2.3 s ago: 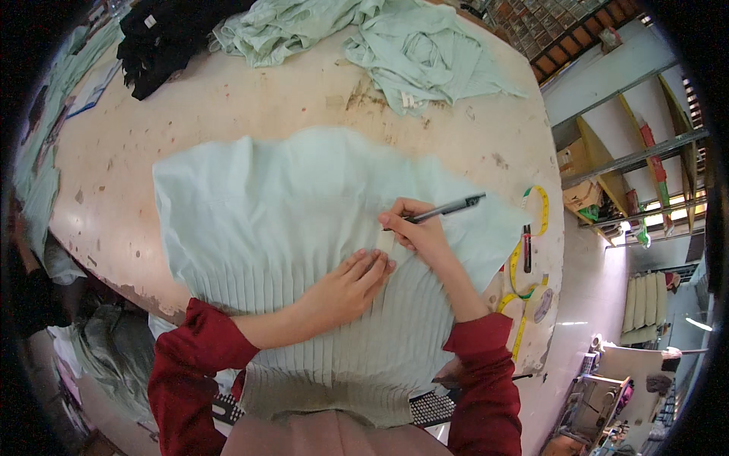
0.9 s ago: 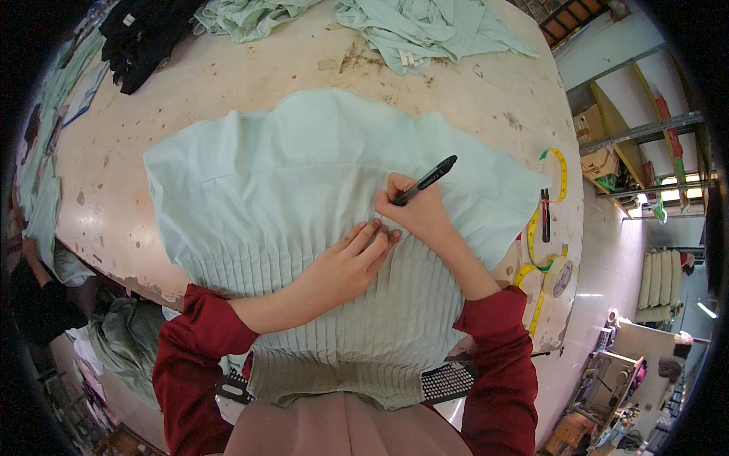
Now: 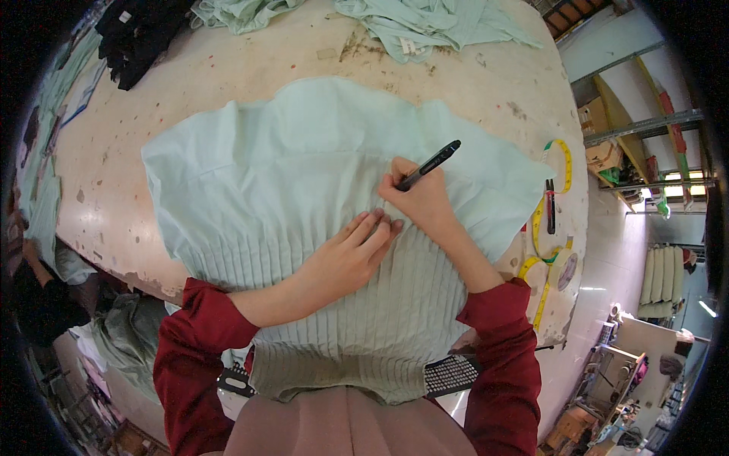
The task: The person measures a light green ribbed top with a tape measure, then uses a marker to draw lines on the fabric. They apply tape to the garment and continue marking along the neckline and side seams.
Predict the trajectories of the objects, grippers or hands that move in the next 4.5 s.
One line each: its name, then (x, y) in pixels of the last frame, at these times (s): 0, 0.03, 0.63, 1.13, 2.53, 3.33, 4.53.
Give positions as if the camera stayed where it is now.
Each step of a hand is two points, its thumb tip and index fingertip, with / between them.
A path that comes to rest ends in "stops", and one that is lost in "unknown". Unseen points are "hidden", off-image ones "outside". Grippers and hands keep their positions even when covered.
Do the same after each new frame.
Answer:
light green pleated top: (330, 217) (330, 217) (325, 203) (322, 203) stops
black pen: (424, 170) (423, 170) (422, 152) (424, 151) (424, 143) (423, 141) (423, 164)
right hand: (382, 178)/(400, 186) (381, 177)/(399, 186) (382, 165)/(402, 175) (383, 160)/(402, 174) (385, 152)/(401, 165) (388, 149)/(403, 158) (377, 178)/(403, 187)

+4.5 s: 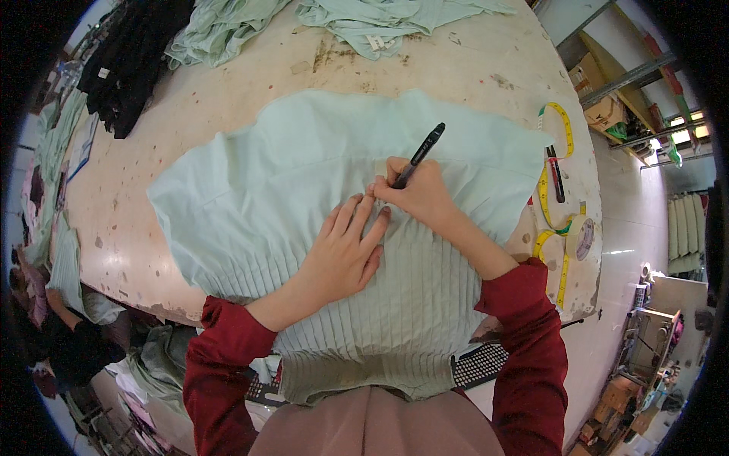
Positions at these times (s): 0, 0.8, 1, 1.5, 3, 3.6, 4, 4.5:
light green pleated top: (319, 217) (319, 219) (319, 218) (318, 219) (337, 229) (362, 240) (355, 202) (356, 183)
black pen: (416, 160) (422, 156) (422, 154) (422, 151) (373, 218) (538, 231) (542, 223) (542, 223)
left hand: (374, 250)/(384, 211) (374, 249)/(384, 211) (375, 248)/(386, 210) (374, 248)/(387, 210) (388, 304)/(401, 284) (254, 286)/(234, 255) (255, 203)/(238, 169) (255, 295)/(244, 270)
right hand: (371, 183)/(399, 187) (380, 169)/(402, 179) (382, 168)/(402, 179) (383, 165)/(402, 177) (353, 193)/(371, 194) (547, 211)/(556, 180) (430, 183)/(456, 140) (493, 258)/(491, 256)

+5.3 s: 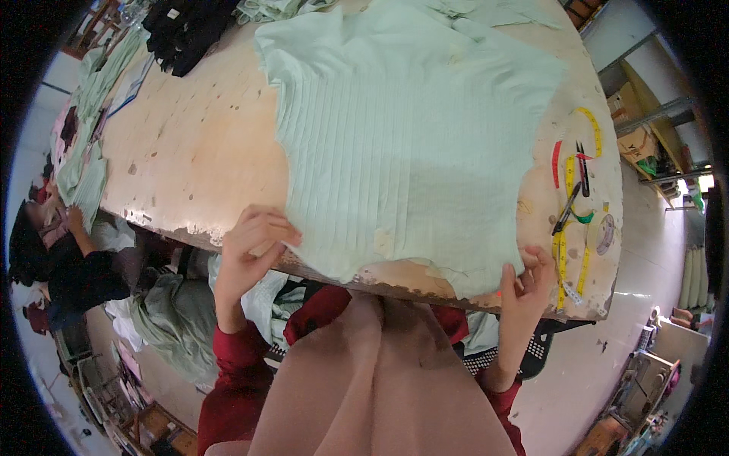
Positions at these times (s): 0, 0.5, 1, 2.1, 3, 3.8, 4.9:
light green pleated top: (399, 148) (437, 79) (439, 71) (439, 79) (378, 171) (391, 46) (364, 125)
left hand: (285, 245)/(295, 236) (477, 171)/(487, 160) (477, 164)/(488, 143) (465, 162)/(482, 152) (210, 265)/(214, 261) (170, 175)/(162, 163) (244, 235)/(242, 217)
right hand: (505, 262)/(526, 245) (490, 201)/(509, 175) (477, 235)/(498, 221) (488, 240)/(527, 231) (609, 318)/(613, 293) (595, 57)/(605, 38) (382, 153)/(381, 134)

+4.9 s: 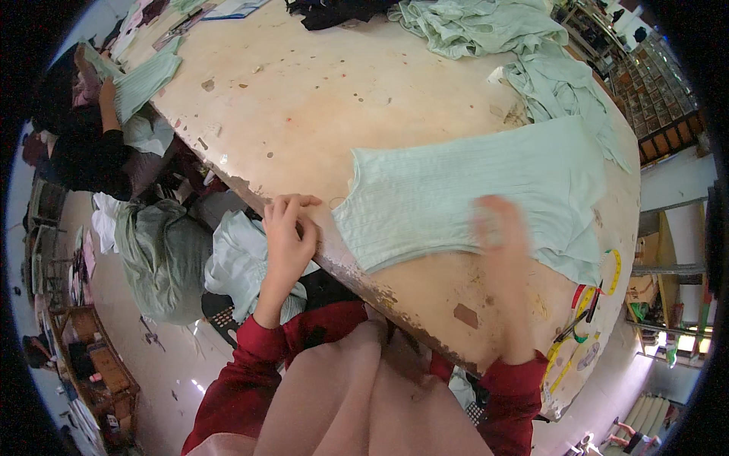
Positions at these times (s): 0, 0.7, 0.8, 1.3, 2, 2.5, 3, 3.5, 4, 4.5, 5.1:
light green pleated top: (473, 192) (506, 202) (523, 202) (552, 202) (565, 209) (559, 210) (560, 212) (557, 207) (553, 207) stops
left hand: (306, 222)/(314, 205) (384, 242)/(386, 225) (412, 243)/(411, 226) (495, 251)/(503, 234) (513, 196)/(526, 173) (494, 224)/(518, 219) (476, 234)/(490, 230) (470, 236)/(486, 211) (464, 208)/(466, 194) (439, 224)/(437, 205) (439, 214)/(445, 205)
right hand: (476, 223)/(480, 206) (399, 249)/(411, 233) (429, 255)/(439, 235) (499, 271)/(511, 254) (552, 269)/(548, 266) (537, 272)/(538, 257) (536, 277)/(539, 265) (535, 271)/(538, 260) (529, 270)/(532, 259) (523, 267)/(525, 255) (519, 263)/(519, 252)

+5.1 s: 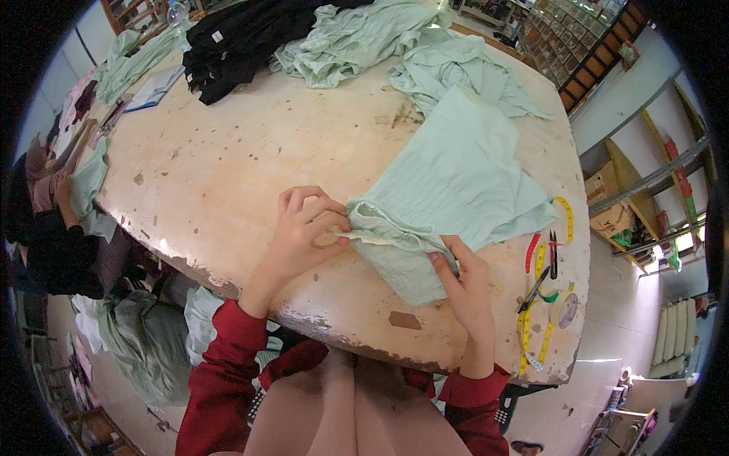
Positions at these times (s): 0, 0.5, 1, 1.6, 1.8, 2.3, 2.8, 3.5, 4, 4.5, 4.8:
light green pleated top: (450, 188) (452, 187) (451, 189) (445, 201) (445, 200) (443, 197) (443, 197) (444, 196) (443, 199) (457, 208) (454, 217)
masking tape roll: (565, 309) (565, 309) (565, 309) (565, 309) (565, 309) (565, 309) (565, 309) (565, 309) (565, 309) (566, 306) (523, 329)
left hand: (343, 237)/(341, 228) (336, 244)/(326, 216) (370, 266)/(371, 251) (347, 288)/(341, 270) (349, 291)/(343, 272) (355, 292)/(344, 271) (361, 294)/(351, 271) (390, 294)/(385, 282) (372, 272)/(372, 259) (383, 264)/(384, 252) (389, 311)/(402, 296)
right hand: (435, 254)/(432, 244) (432, 255)/(433, 241) (412, 291)/(420, 277) (403, 308)/(410, 301) (409, 308)/(414, 293) (414, 304)/(419, 288) (410, 293)/(416, 276) (408, 283)/(408, 274) (416, 276)/(413, 265) (554, 318)/(562, 306) (544, 334)/(535, 331)

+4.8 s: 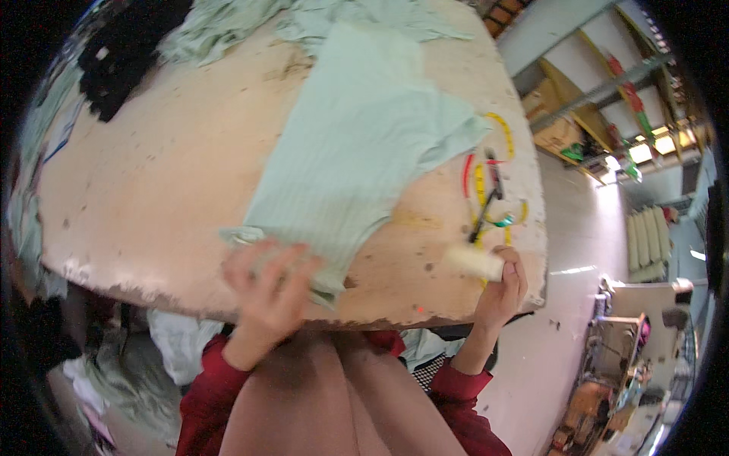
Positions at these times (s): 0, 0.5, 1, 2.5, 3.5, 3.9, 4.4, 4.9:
light green pleated top: (353, 154) (321, 154) (321, 154) (338, 149) (336, 143) (338, 141) (339, 139) (343, 136)
masking tape roll: (476, 262) (391, 225) (376, 216) (451, 240) stops
small piece of masking tape: hidden hidden (409, 253) (382, 227) (326, 246) (331, 241) hidden hidden
left hand: (310, 278)/(317, 259) (416, 267)/(417, 237) (405, 260)/(408, 235) (303, 299)/(300, 268) (299, 268)/(299, 252) (297, 256)/(296, 245) (298, 263)/(298, 247) (302, 264)/(297, 246)
right hand: (502, 264)/(492, 261) (427, 232)/(424, 214) (417, 276)/(422, 277) (328, 292)/(339, 264) (314, 264)/(333, 235) (324, 258)/(342, 230) (319, 259)/(314, 247) (314, 253)/(317, 237)

